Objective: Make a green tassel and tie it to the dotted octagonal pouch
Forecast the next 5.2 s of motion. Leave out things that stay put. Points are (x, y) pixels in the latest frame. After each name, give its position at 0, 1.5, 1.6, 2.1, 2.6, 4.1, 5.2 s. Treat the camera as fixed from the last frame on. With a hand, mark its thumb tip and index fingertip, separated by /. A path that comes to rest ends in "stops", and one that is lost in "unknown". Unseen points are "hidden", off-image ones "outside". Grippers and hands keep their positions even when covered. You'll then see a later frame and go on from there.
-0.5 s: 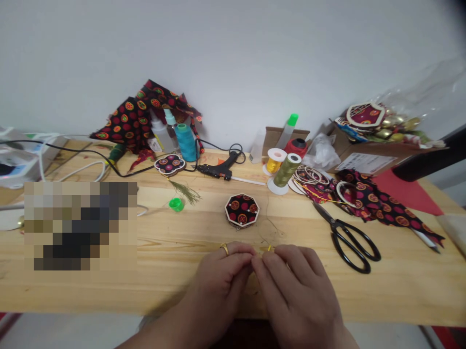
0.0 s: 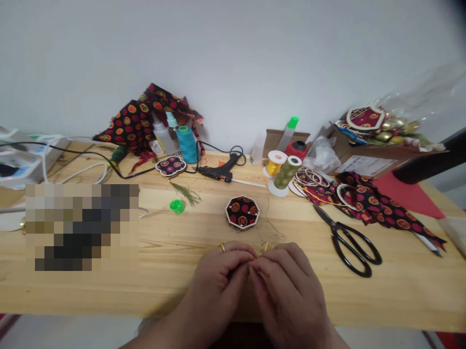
green tassel with yellow cord: (258, 253) (254, 249) (252, 249) (249, 243) (249, 245) (252, 249) (252, 251)
left hand: (249, 261)/(264, 268) (251, 249)/(260, 255) (250, 248)/(259, 256) (247, 245)/(256, 253) (249, 246)/(256, 251) (254, 252)/(264, 256) (255, 254)/(263, 265)
right hand: (259, 268)/(252, 273) (261, 250)/(259, 249) (257, 257)/(255, 252) (245, 272)/(247, 251) (263, 263)/(256, 261) (257, 264)/(247, 266) (257, 271)/(242, 269)

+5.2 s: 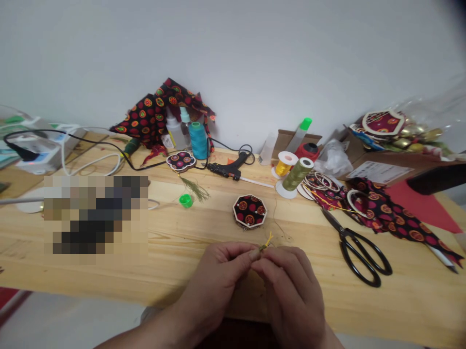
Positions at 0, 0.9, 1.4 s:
right hand: (267, 270)/(252, 266) (265, 276)/(250, 268) (264, 280)/(250, 280)

